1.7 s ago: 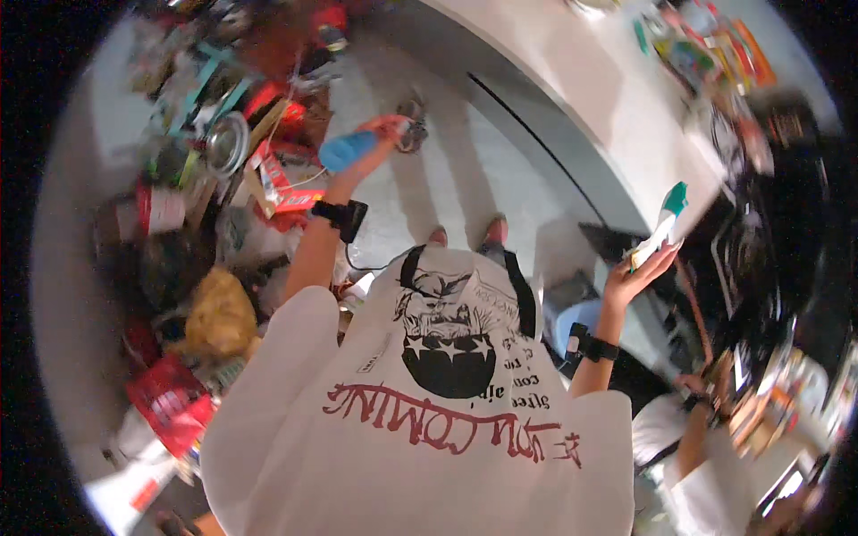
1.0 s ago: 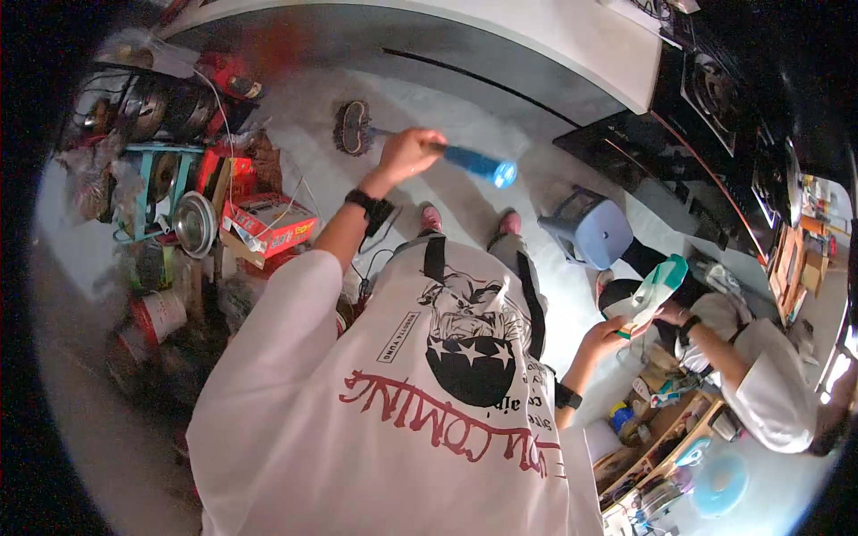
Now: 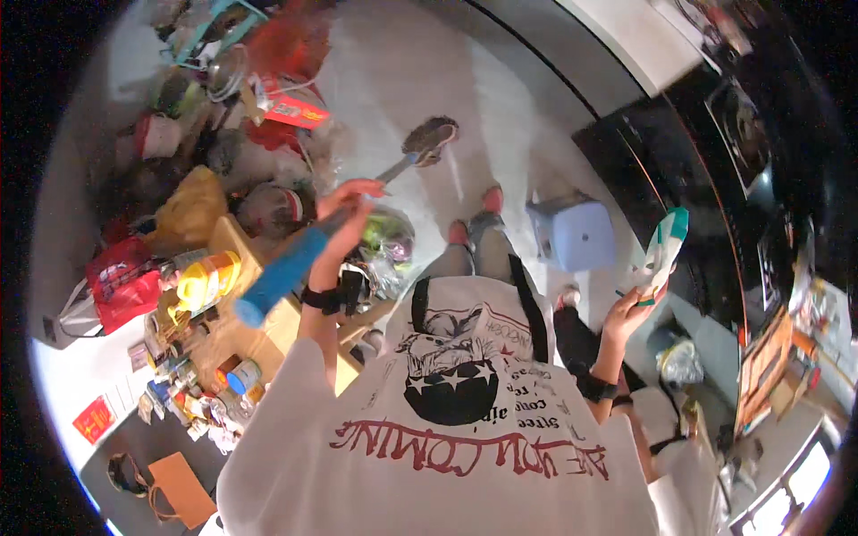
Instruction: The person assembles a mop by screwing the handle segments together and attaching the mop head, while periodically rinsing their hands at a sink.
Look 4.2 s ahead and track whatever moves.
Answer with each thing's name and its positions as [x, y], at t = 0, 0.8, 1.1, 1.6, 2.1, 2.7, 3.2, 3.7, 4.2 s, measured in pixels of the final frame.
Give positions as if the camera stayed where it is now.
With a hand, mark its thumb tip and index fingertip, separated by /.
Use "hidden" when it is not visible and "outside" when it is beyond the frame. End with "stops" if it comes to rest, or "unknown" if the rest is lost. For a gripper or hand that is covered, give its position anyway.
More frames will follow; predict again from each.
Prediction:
mop with blue-grip metal handle: [357, 204] [427, 333] [459, 416] [416, 421] [455, 452] [527, 465] [586, 421] [594, 414] [618, 392]
teal and white plastic packet: [662, 255] [639, 311] [641, 328] [607, 401] [619, 424] [649, 449] [617, 418] [688, 384] [666, 345]
left hand: [369, 196]/[377, 187] [422, 333]/[429, 324] [463, 411]/[468, 406] [412, 419]/[422, 405] [448, 452]/[454, 444] [540, 458]/[538, 453] [588, 425]/[590, 417] [595, 416]/[592, 416] [618, 398]/[615, 398]
right hand: [639, 285]/[665, 270] [631, 356]/[646, 338] [630, 374]/[649, 358] [599, 444]/[598, 436] [612, 471]/[607, 468] [645, 482]/[650, 463] [627, 429]/[616, 426] [682, 393]/[686, 393] [660, 351]/[667, 346]

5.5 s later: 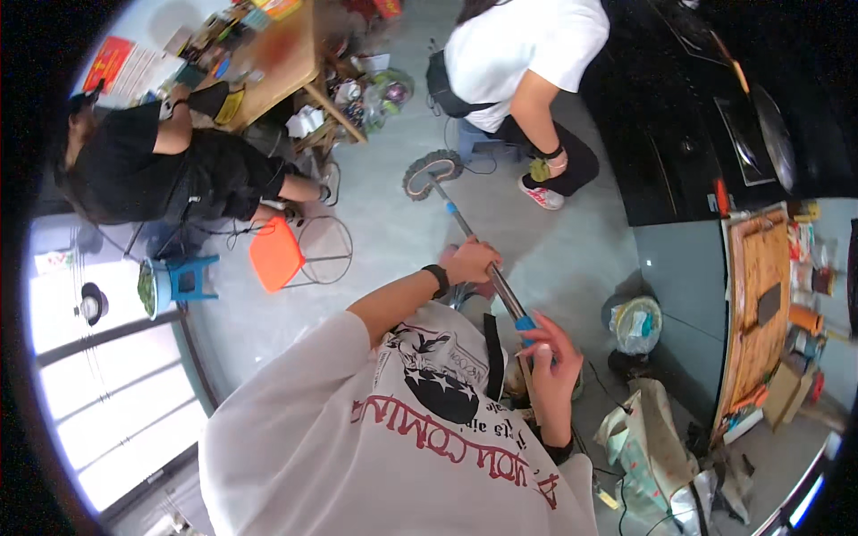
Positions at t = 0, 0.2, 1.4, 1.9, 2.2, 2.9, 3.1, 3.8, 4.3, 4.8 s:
mop with blue-grip metal handle: [477, 249] [469, 237] [301, 56] outside [406, 2] outside outside outside outside outside
left hand: [486, 270]/[493, 262] [489, 259]/[492, 251] [386, 78]/[397, 64] outside [438, 23]/[444, 18] [396, 2]/outside outside outside outside outside
right hand: [544, 340]/[536, 317] [543, 314]/[535, 300] unknown

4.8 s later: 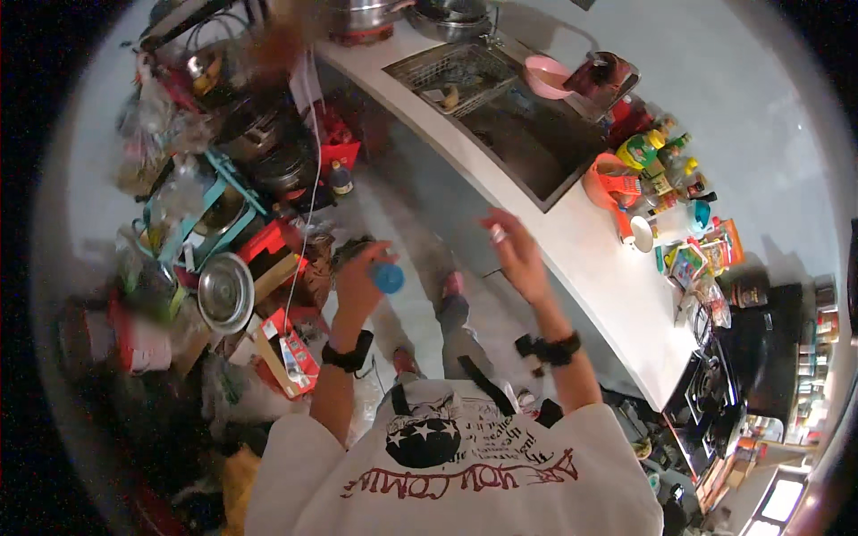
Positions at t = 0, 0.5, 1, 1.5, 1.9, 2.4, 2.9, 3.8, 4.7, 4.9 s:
mop with blue-grip metal handle: [375, 271] [378, 197] [426, 138] [478, 133] [483, 109] stops
metal faucet draped with a red cloth: [599, 87] [607, 93] [604, 103] [607, 74] [607, 74] [607, 74] [607, 74] [607, 74] [603, 89] [608, 72]
left hand: [389, 263]/[388, 247] [398, 191]/[395, 179] [443, 153]/[441, 147] [470, 150]/[483, 158] [528, 118]/[534, 143] [531, 157]/[535, 163] [510, 150]/[512, 157] [535, 144]/[538, 152] [542, 155]/[548, 162] [527, 150]/[531, 158]
right hand: [494, 235]/[492, 211] [599, 143]/[607, 143] [589, 163]/[591, 163] [560, 146]/[556, 153] [555, 145]/[543, 147] [547, 185]/[538, 185] [538, 151]/[527, 150] [541, 171]/[530, 175] [583, 168]/[584, 175] [565, 158]/[557, 161]

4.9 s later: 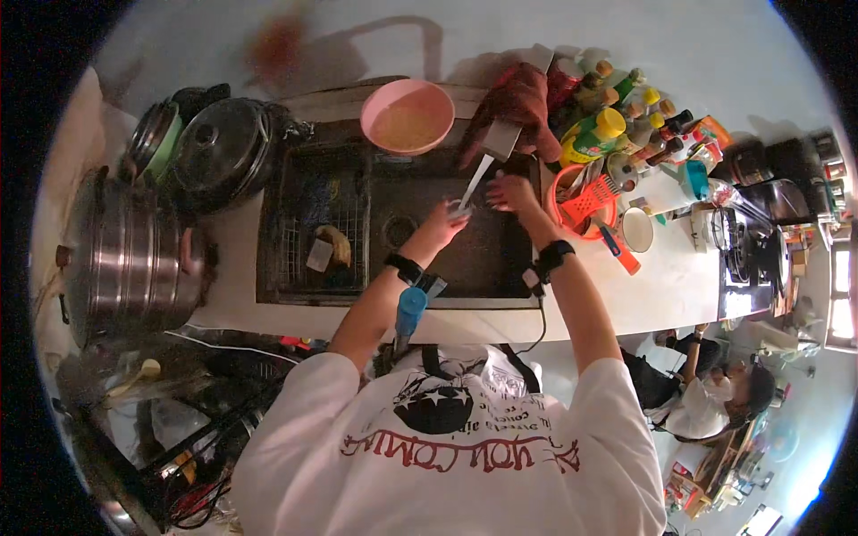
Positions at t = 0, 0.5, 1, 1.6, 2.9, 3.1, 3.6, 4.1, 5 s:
mop with blue-grip metal handle: [406, 323] [406, 323] [406, 323] [406, 323] [417, 329] [419, 352] [462, 416] [450, 385] outside
left hand: [449, 199]/[458, 197] [418, 218]/[423, 224] [437, 209]/[445, 215] [403, 212]/[410, 220] [413, 275]/[426, 272] [427, 328]/[444, 330] [439, 340]/[439, 320] [467, 288]/[461, 289] [507, 463]/[498, 462]
right hand: [493, 174]/[487, 181] [466, 193]/[455, 194] [499, 227]/[488, 231] [455, 201]/[445, 208] [500, 231]/[507, 229] [473, 227]/[470, 221] [534, 334]/[519, 337] [543, 203]/[526, 213] [587, 527]/[568, 526]

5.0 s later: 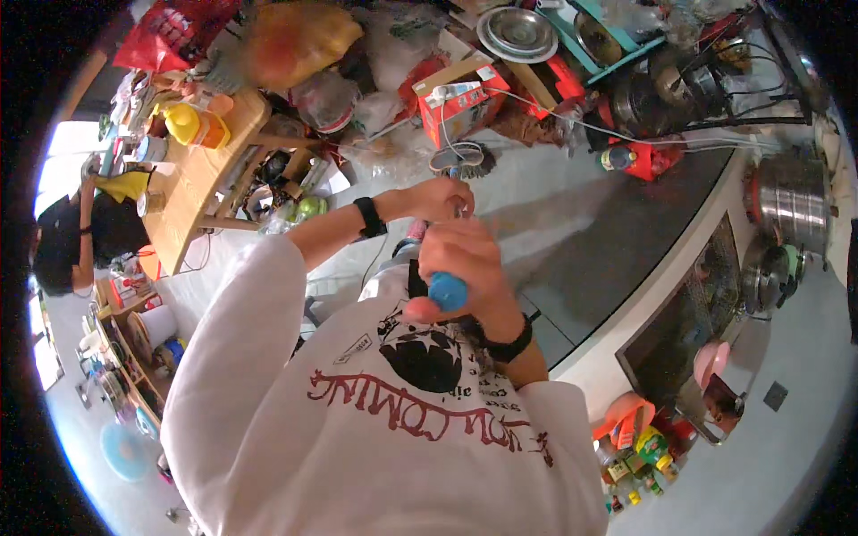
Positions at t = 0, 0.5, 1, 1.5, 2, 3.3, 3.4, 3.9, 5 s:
mop with blue-grip metal handle: [459, 214] [566, 338] [552, 351] [469, 319] [413, 252] [462, 317] [455, 314] [465, 320] [519, 376]
left hand: [465, 219]/[472, 209] [572, 340]/[573, 325] [485, 265]/[499, 250] [509, 312]/[523, 308] [413, 259]/[428, 247] [463, 318]/[479, 315] [451, 321]/[469, 316] [457, 337]/[476, 329] [537, 392]/[536, 385]
right hand: [415, 305]/[441, 271] [637, 434]/[625, 404] [634, 470]/[631, 452] [504, 459]/[495, 410] [537, 382]/[531, 290] [507, 366]/[522, 353] [506, 399]/[511, 379] [512, 373]/[504, 352] [593, 496]/[586, 486]

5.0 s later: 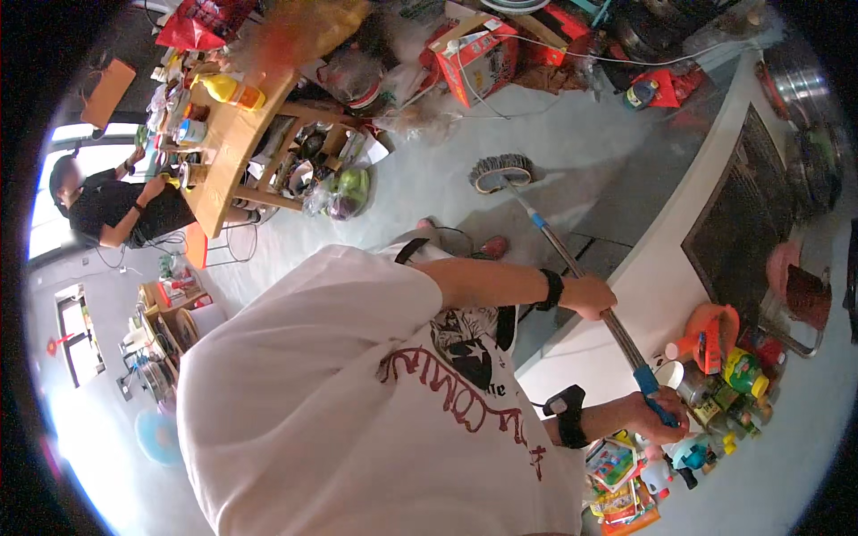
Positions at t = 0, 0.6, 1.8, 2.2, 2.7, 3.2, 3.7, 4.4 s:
mop with blue-grip metal handle: [576, 271] [491, 210] [521, 349] [516, 348] [409, 223] [366, 276] [403, 382] [319, 228]
left hand: [602, 311]/[600, 304] [534, 232]/[539, 227] [534, 353]/[546, 348] [528, 374]/[536, 370] [431, 243]/[449, 239] [391, 274]/[409, 276] [409, 399]/[418, 403] [354, 246]/[371, 243]
right hand: [690, 425]/[680, 410] [668, 282]/[636, 267] [570, 501]/[556, 476] [559, 519]/[557, 491] [430, 338]/[423, 301] [307, 381]/[313, 380] [353, 523]/[353, 506] [259, 345]/[273, 312]

